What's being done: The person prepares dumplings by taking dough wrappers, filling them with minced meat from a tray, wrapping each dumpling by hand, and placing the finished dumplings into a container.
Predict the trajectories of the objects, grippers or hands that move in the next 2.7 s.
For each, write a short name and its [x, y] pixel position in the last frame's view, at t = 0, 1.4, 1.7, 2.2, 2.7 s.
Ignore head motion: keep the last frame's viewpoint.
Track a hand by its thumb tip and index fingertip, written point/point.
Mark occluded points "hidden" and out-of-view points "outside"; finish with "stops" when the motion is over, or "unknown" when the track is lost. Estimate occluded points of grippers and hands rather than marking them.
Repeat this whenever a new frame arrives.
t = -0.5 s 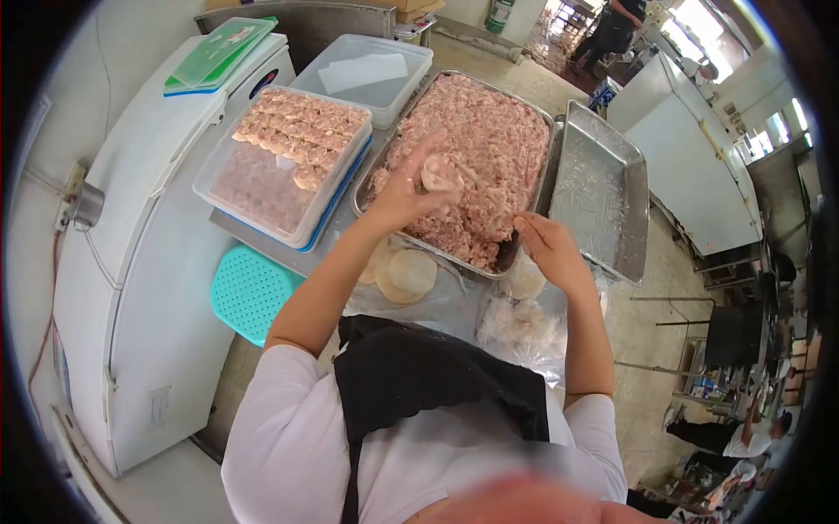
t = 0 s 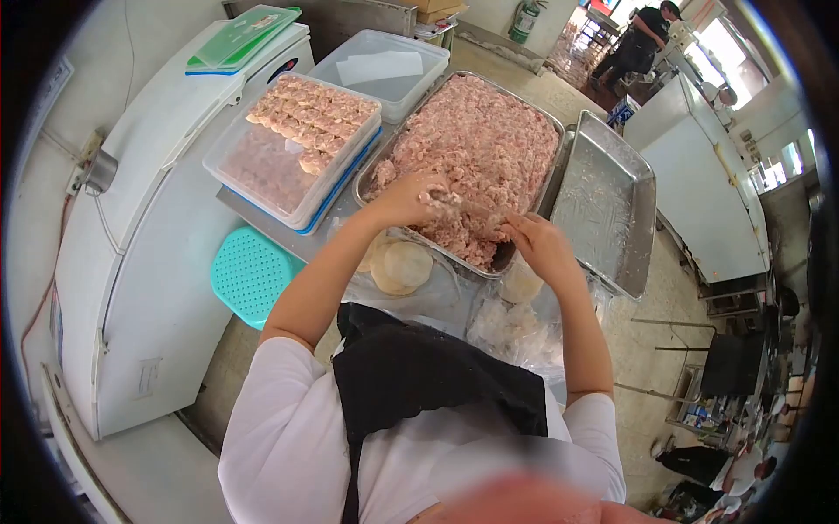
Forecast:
meat-filled dumpling: [439, 200] [400, 189] [334, 168] [281, 151] hidden
metal filling spatula: [490, 216] [483, 218] [415, 211] [419, 226] [472, 240]
left hand: [441, 215]/[446, 194] [411, 213]/[420, 183] [340, 192]/[345, 165] [282, 162]/[282, 123] [295, 165]/[304, 126]
right hand: [508, 231]/[512, 219] [496, 246]/[502, 235] [426, 235]/[436, 220] [419, 263]/[421, 257] [481, 246]/[497, 251]

